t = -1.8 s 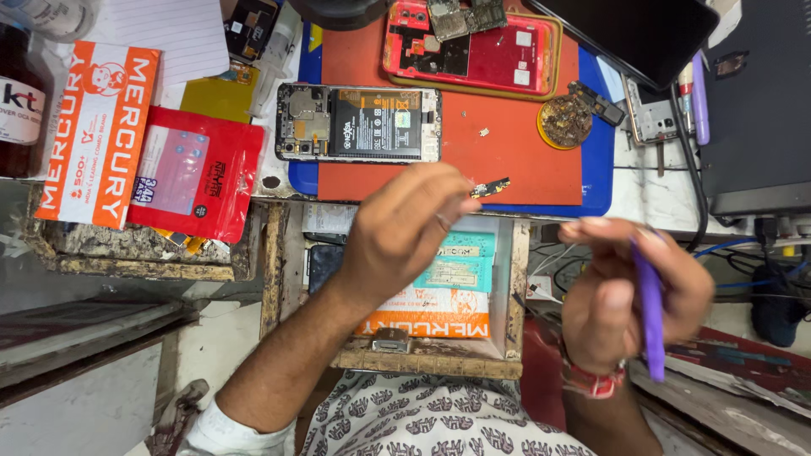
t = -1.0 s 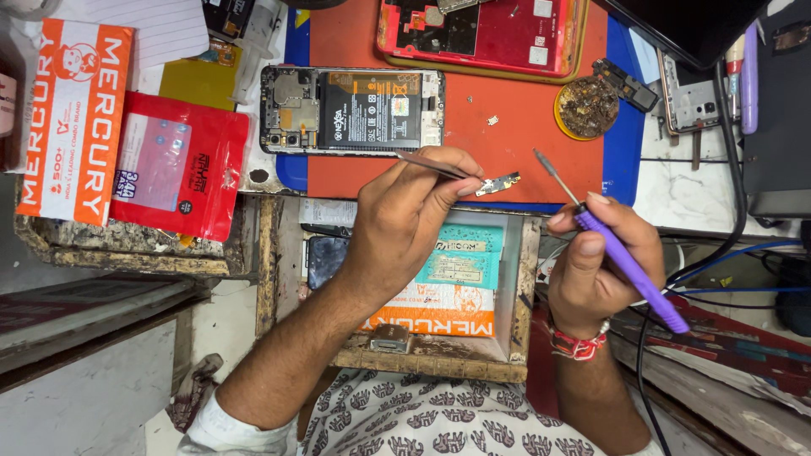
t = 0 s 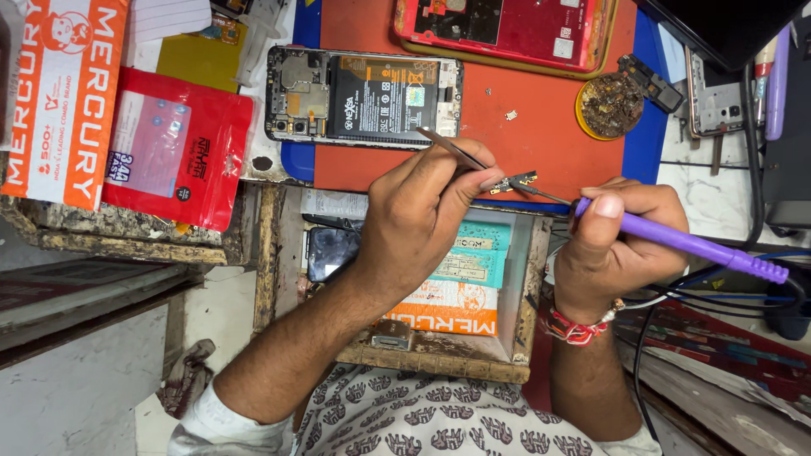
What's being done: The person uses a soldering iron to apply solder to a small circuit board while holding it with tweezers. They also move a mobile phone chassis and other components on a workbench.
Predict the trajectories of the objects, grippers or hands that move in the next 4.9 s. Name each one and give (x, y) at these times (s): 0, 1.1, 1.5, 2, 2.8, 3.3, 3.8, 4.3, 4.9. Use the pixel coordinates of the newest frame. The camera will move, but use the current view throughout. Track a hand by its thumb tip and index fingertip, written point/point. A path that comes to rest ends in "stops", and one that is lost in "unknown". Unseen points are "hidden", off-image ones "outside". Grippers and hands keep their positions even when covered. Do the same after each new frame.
purple soldering iron: (646, 229) (645, 227) (645, 229) (643, 229) (640, 232) (623, 246) (620, 243) (638, 243) (625, 233)
metal tweezers: (459, 153) (458, 144) (456, 136) (456, 131) (453, 125) (450, 128) (450, 124) (469, 123) (450, 110)
left hand: (490, 171)/(481, 163) (490, 170)/(477, 164) (489, 168)/(473, 166) (487, 160)/(467, 165) (485, 158)/(463, 162) (482, 160)/(462, 167) (485, 158)/(459, 169) (496, 152)/(469, 162) (483, 142)/(459, 154)
right hand: (608, 195)/(595, 205) (609, 192)/(589, 208) (607, 192)/(592, 210) (606, 194)/(593, 213) (603, 194)/(590, 213) (586, 214)/(586, 213) (585, 215)/(585, 214) (598, 209)/(596, 208) (587, 201)/(587, 202)

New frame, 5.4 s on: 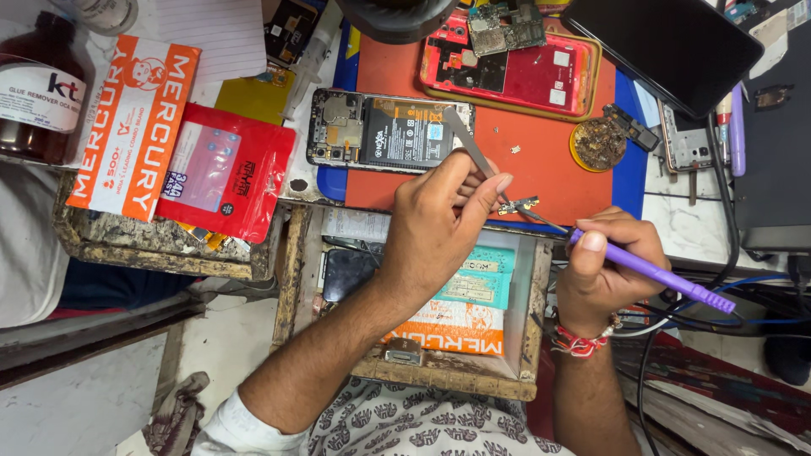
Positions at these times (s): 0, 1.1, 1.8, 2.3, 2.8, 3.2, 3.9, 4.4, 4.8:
purple soldering iron: (623, 257) (618, 261) (621, 261) (596, 253) (558, 229) (573, 218) (575, 225) (600, 234) (640, 256)
metal tweezers: (475, 152) (477, 154) (477, 156) (474, 158) (468, 171) (466, 172) (470, 179) (471, 178) (482, 177)
left hand: (502, 181)/(482, 187) (502, 179)/(482, 188) (502, 182)/(485, 186) (502, 182)/(489, 185) (497, 193)/(488, 187) (495, 194)/(485, 181) (499, 197)/(495, 188) (501, 194)/(497, 188) (509, 198)/(498, 191)
right hand: (591, 229)/(592, 229) (587, 230)/(587, 232) (589, 231)/(589, 231) (568, 222)/(577, 199) (494, 221)/(552, 178) (519, 224)/(563, 161) (518, 221)/(560, 172) (554, 218)/(578, 185) (620, 238)/(627, 223)

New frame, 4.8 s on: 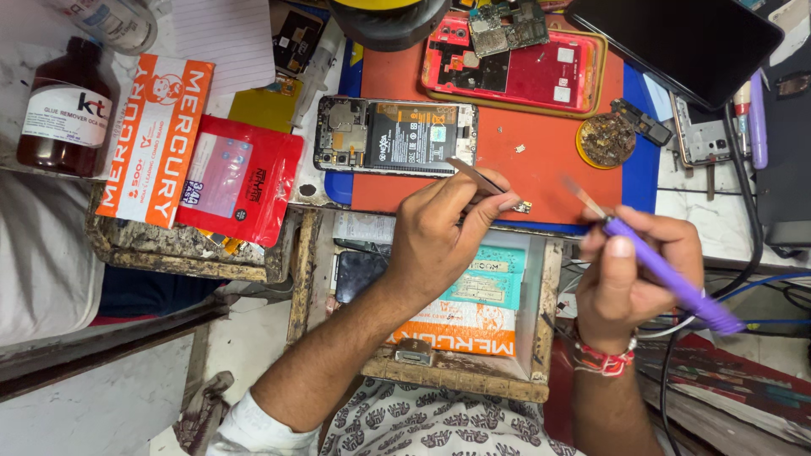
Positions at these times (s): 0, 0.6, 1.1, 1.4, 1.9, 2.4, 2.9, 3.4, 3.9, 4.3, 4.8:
purple soldering iron: (646, 256) (643, 269) (641, 263) (636, 254) (630, 263) (622, 260) (621, 258) (625, 260) (628, 260) (627, 260) (613, 246)
left hand: (508, 199)/(497, 192) (511, 200)/(497, 196) (500, 198)/(492, 195) (500, 186)/(492, 182) stops
right hand: (624, 237)/(633, 222) (618, 250)/(618, 241) (616, 239)/(613, 229) (608, 236)/(610, 220) (602, 238)/(606, 230) (596, 237)/(599, 232) (594, 235)/(596, 228) (598, 237)/(595, 230) (598, 237)/(596, 233) (599, 239)/(596, 234) (594, 223)/(601, 203)

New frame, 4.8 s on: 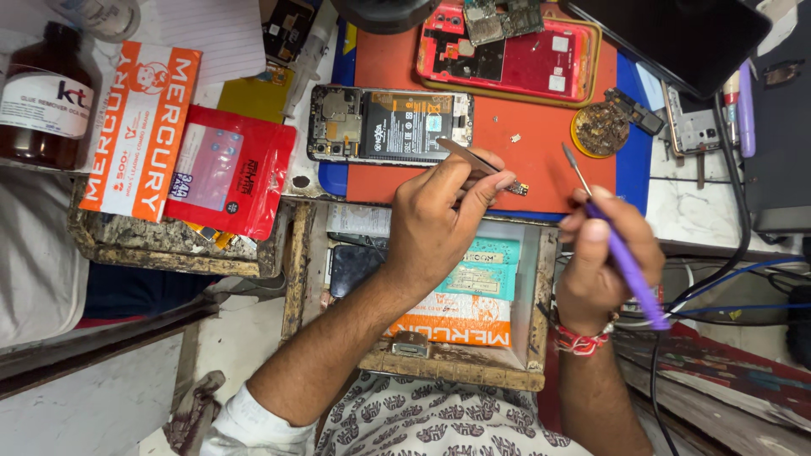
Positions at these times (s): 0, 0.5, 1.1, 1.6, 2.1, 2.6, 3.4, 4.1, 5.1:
purple soldering iron: (612, 238) (566, 210) (580, 198) (582, 195) (579, 191) (579, 183) (633, 230) (625, 237) (630, 242)
small circuit board: (516, 187) (512, 179) (522, 171) (522, 172) (517, 171) (520, 176) (514, 176) (512, 173) (521, 183)
left hand: (503, 177)/(491, 178) (489, 166)/(487, 163) (498, 159)/(496, 145) (498, 163)/(496, 146) (490, 156)/(491, 145) (500, 169)/(490, 166) (506, 166)/(501, 163) (495, 171)/(491, 160) (504, 162)/(511, 150)
right hand: (593, 215)/(599, 195) (529, 192)/(549, 155) (534, 185)/(573, 133) (530, 189)/(575, 133) (531, 181)/(572, 131) (537, 174)/(576, 125) (606, 214)/(611, 197) (598, 214)/(598, 204) (602, 221)/(603, 212)

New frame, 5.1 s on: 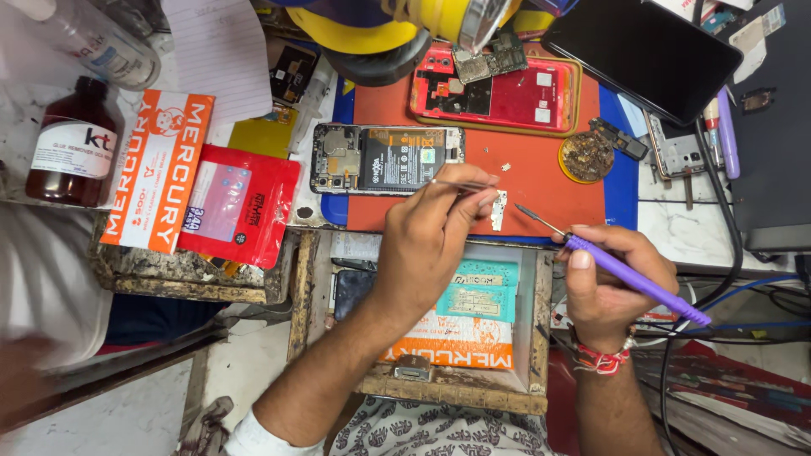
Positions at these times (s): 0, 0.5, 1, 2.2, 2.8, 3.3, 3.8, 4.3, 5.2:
left hand: (481, 190)/(487, 179) (487, 191)/(482, 192) stops
right hand: (581, 242)/(584, 233) (576, 242)/(577, 235) (566, 242)/(570, 233) stops

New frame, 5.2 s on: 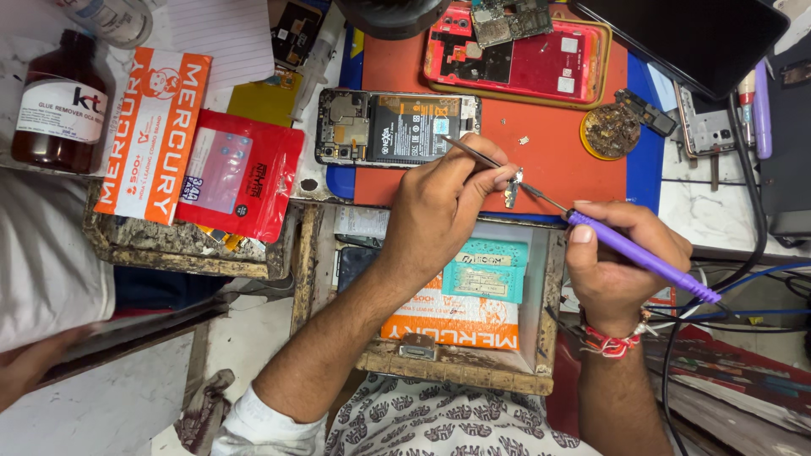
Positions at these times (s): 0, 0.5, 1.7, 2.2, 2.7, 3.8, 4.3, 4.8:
purple soldering iron: (617, 242) (625, 242) (568, 217) (586, 225) (581, 224) (613, 215) (646, 216) (650, 214)
metal tweezers: (479, 155) (479, 157) (468, 160) (466, 169) (484, 164) (481, 168) (481, 143) (480, 135)
small circuit board: (512, 189) (512, 190) (518, 173) (535, 178) stops
left hand: (505, 170)/(499, 166) (503, 170)/(500, 167) (495, 161)/(498, 148) (501, 174)/(504, 164) (506, 176)/(503, 167) (501, 180)/(503, 170) (502, 152)/(507, 144) (507, 155)/(507, 148)
right hand: (582, 219)/(585, 211) (588, 218)/(588, 212) (527, 194)/(552, 173) (560, 203)/(566, 186) (545, 198)/(564, 183) (550, 203)/(595, 175) (602, 207)/(629, 173) (624, 209)/(632, 180)

